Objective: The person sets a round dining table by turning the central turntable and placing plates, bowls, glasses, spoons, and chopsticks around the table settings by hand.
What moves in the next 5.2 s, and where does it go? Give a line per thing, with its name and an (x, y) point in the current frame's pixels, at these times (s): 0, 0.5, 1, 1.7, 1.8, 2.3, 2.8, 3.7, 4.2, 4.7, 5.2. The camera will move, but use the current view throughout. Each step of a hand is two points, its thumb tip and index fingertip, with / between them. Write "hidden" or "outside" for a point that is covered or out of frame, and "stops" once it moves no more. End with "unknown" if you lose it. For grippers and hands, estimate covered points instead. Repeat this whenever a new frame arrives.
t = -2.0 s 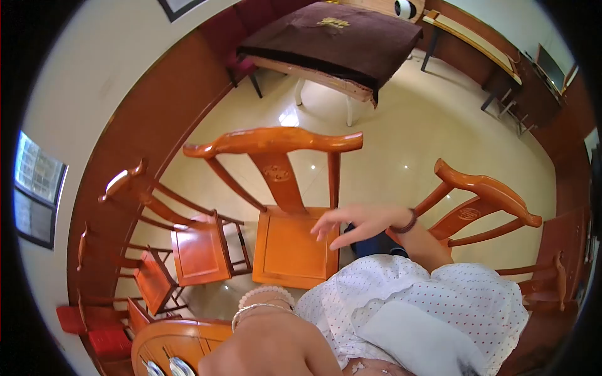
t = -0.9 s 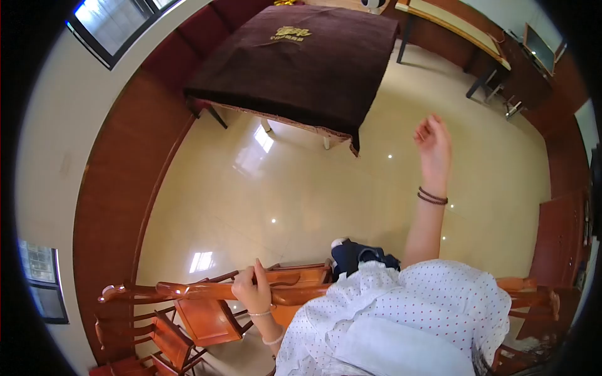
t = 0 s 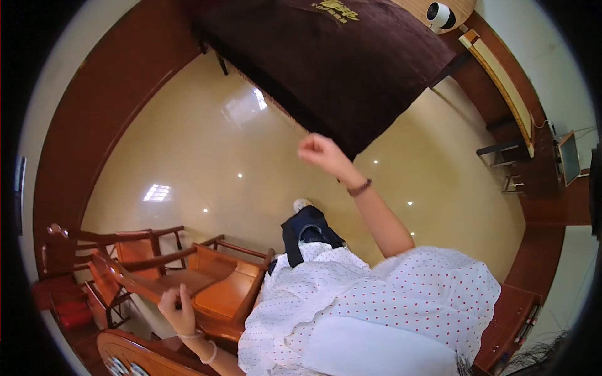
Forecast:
left hand: (181, 286)/(185, 296) (181, 267)/(181, 278) (149, 200)/(154, 210) (94, 184)/(99, 187) (107, 198)/(111, 198) (87, 213)/(91, 213) (68, 248)/(71, 247) (73, 280)/(74, 278) (81, 316)/(81, 314) unknown
right hand: (300, 153)/(301, 148) (295, 153)/(294, 151) (167, 150)/(168, 153) (81, 131)/(83, 130) (69, 139)/(70, 138) (49, 184)/(50, 183) (39, 234)/(40, 233) (56, 303)/(58, 304) (68, 334)/(70, 334) (88, 362)/(88, 361) unknown

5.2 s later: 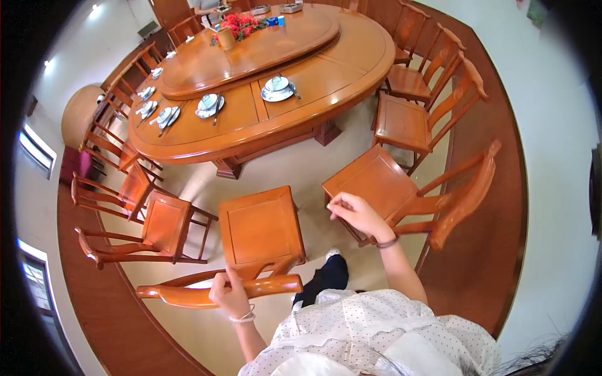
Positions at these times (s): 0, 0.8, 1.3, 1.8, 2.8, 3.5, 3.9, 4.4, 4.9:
left hand: (228, 266)/(233, 282) (222, 259)/(223, 262) (203, 269)/(211, 273) (208, 249)/(209, 254) (266, 99)/(265, 101) (257, 86)/(256, 86) (258, 83)/(257, 82) (267, 83)/(261, 83) (274, 87)/(266, 90)
right hand: (331, 207)/(331, 210) (360, 181)/(363, 183) (393, 192)/(397, 193) (336, 91)/(337, 89) (295, 47)/(297, 43) unknown

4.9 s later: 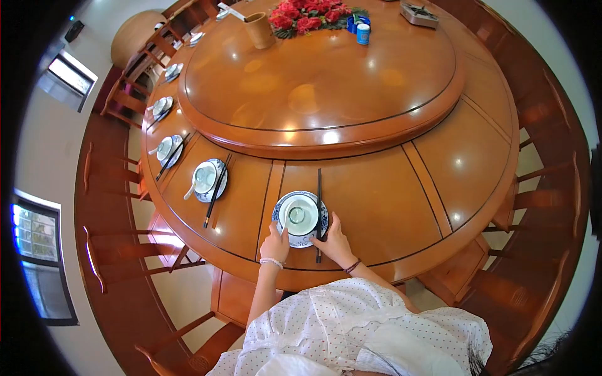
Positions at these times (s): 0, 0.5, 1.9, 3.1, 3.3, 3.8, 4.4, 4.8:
white ceramic spoon: (287, 214) (288, 215) (313, 126) (339, 84) (337, 87) (345, 86) (338, 88) (336, 89)
pair of black chopsticks: (319, 214) (322, 215) (388, 98) (392, 101) (387, 104) (373, 107) (367, 110) (366, 111)
left hand: (286, 230)/(275, 223) (290, 230)/(274, 219) (319, 146)/(308, 146) (344, 96)/(337, 100) (343, 99)/(334, 101) (351, 98)/(340, 99) (344, 107)/(324, 95) (276, 197)/(268, 184)
right hand: (312, 238)/(335, 212) (319, 237)/(334, 214) (392, 103)/(398, 94) (397, 106)/(399, 97) (391, 109)/(394, 100) (377, 111)/(379, 110) (366, 113)/(375, 107) (364, 121)/(373, 111)

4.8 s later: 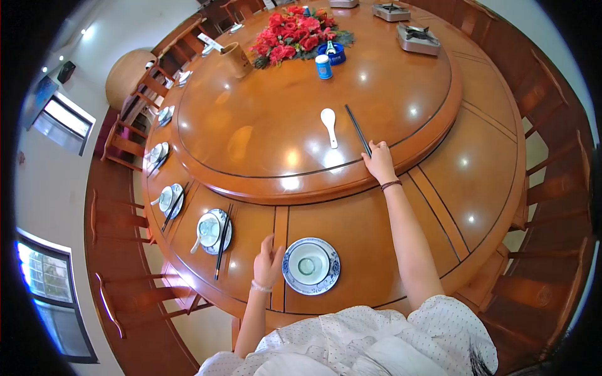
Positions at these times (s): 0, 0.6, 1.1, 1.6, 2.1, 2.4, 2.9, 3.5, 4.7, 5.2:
round wooden turntable: (309, 89) (309, 89) (309, 89) (309, 89) (309, 89) (309, 89) (309, 89) (309, 89) (276, 92) (265, 90)
pair of black chopsticks: (364, 141) (354, 150) (342, 139) stops
small clear glass: (307, 266) (307, 266) (304, 267) (278, 210) (282, 119) (280, 115) (282, 113) (287, 112) (268, 119) (268, 119)
white bowl with blue rim: (309, 264) (309, 264) (304, 265) (269, 257) (215, 234) (215, 193) (240, 120) (233, 122) stops
blue and white floral plate: (311, 266) (311, 266) (311, 266) (311, 266) (311, 266) (311, 266) (311, 266) (311, 266) (296, 268) (245, 249)
left hand: (281, 250)/(271, 237) (281, 281)/(272, 271) (301, 271)/(298, 265) (267, 264)/(268, 255) (221, 247)/(222, 240) (220, 211)/(224, 207) (247, 131)/(253, 132) (242, 130)/(243, 132) (286, 264)/(282, 256) (252, 253)/(246, 246)
right hand: (363, 154)/(372, 141) (354, 161)/(372, 147) (301, 281)/(297, 262) (271, 220)/(280, 197) (276, 126)/(290, 113) (277, 125)/(293, 109) (281, 126)/(299, 106) (291, 124)/(308, 105) (311, 188)/(315, 170) (334, 182)/(337, 164)

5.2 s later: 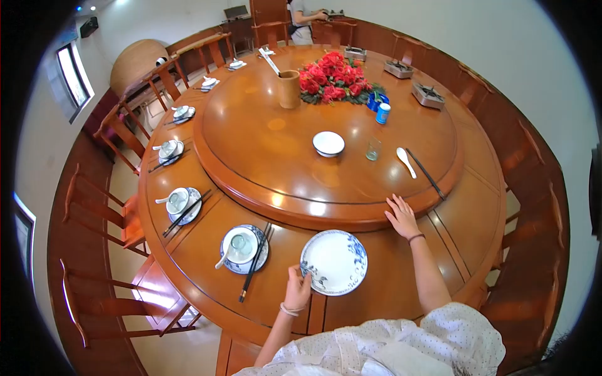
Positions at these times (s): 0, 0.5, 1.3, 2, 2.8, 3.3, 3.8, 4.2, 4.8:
round wooden turntable: (327, 120) (327, 119) (324, 114) (330, 128) (341, 135) (285, 135) (328, 134) stops
blue and white floral plate: (334, 262) (281, 167) (256, 122) stops
white ceramic spoon: (227, 254) (227, 254) (227, 254) (227, 254) (227, 254) (227, 254) (225, 239) (212, 230) (299, 186)
pair of black chopsticks: (256, 261) (256, 261) (256, 261) (256, 261) (256, 261) (256, 261) (256, 261) (251, 259) (366, 214)
left hand: (310, 274)/(302, 266) (270, 174)/(264, 176) (265, 154)/(259, 159) (222, 320)/(224, 315) (221, 358)/(217, 352) (228, 254)/(216, 242) (222, 259)/(220, 245) (206, 249)/(206, 246) (299, 214)/(291, 214)
right hand: (388, 214)/(390, 199) (293, 178)/(306, 168) (302, 204)/(302, 186) (293, 218)/(305, 197) (279, 220)/(278, 203) (267, 212)/(268, 202) (252, 221)/(259, 208) (244, 272)/(264, 262) (364, 241)/(371, 233)

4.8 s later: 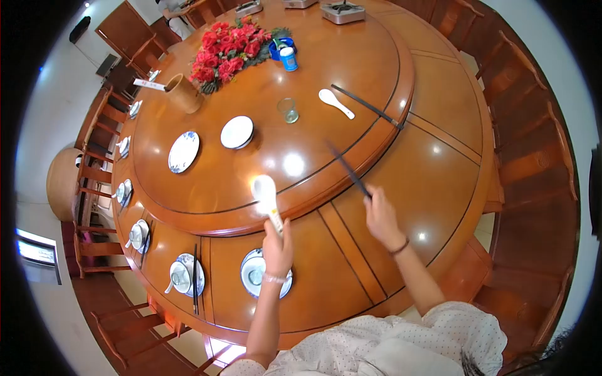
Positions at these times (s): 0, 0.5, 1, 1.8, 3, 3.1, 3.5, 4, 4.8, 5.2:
white ceramic spoon: (266, 197) (317, 107) (316, 105) (315, 107) (308, 114) stops
pair of black chopsticks: (352, 172) (364, 104) (362, 103) (365, 110) stops
small clear glass: (255, 277) (255, 277) (255, 277) (255, 277) (255, 277) (255, 277) (245, 268) (258, 140) (249, 123) (249, 123)
white bowl with blue rim: (258, 275) (258, 275) (258, 275) (258, 275) (260, 276) (262, 276) (263, 277) (261, 276) (199, 157) (198, 146)
left hand: (287, 222)/(279, 227) (332, 115)/(325, 127) (334, 117)/(320, 122) (334, 118)/(318, 121) (253, 285)/(251, 277) (254, 285)/(254, 278) (255, 284)/(255, 278) (253, 285)/(254, 278) (195, 168)/(201, 167) (194, 157)/(198, 156)
right hand: (367, 199)/(369, 188) (378, 101)/(378, 97) (371, 111)/(372, 99) (349, 120)/(351, 103) (254, 259)/(256, 232) (248, 282)/(240, 260) (252, 274)/(248, 260) (250, 148)/(263, 133) (250, 179)/(252, 166) (249, 179)/(252, 165)

